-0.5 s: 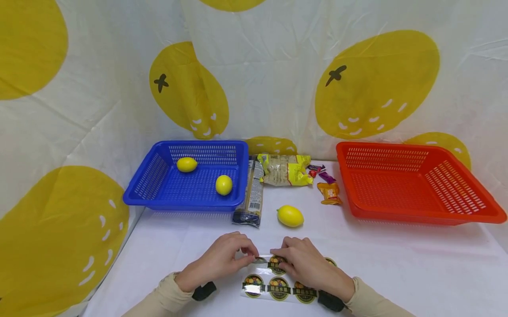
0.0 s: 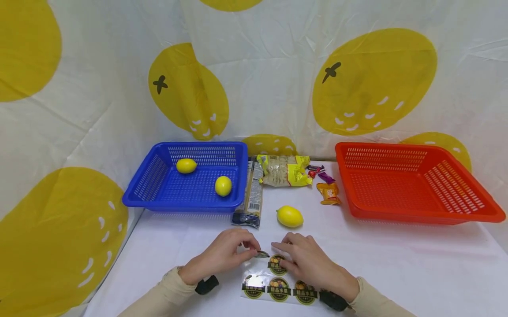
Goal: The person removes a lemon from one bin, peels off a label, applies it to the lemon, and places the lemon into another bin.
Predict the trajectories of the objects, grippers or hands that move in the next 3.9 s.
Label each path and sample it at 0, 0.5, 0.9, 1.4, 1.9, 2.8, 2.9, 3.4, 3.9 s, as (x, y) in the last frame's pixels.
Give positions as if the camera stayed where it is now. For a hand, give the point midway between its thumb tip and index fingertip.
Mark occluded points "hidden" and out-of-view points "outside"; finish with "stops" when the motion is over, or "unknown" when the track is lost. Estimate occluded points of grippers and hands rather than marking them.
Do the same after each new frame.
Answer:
round black and gold sticker: (261, 254) (266, 248) (268, 242) (268, 242) (269, 238) (273, 235) (274, 233) (283, 223) (287, 218)
left hand: (263, 254) (268, 247) (269, 241) (269, 241) (270, 237) (274, 233) (276, 231) (285, 219) (292, 215)
right hand: (280, 257) (294, 236) (298, 220) (294, 217) (295, 218) (293, 221) stops

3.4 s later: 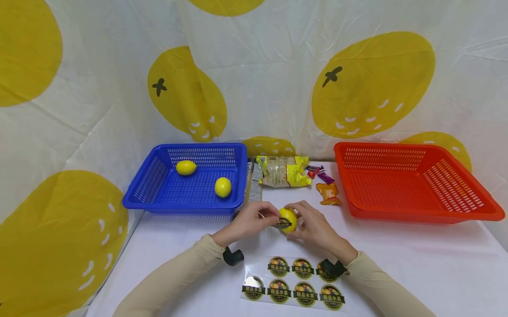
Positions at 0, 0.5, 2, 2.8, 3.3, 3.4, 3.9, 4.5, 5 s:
right hand: (291, 223) (291, 224) (291, 224) (295, 215) (297, 215) (298, 216) stops

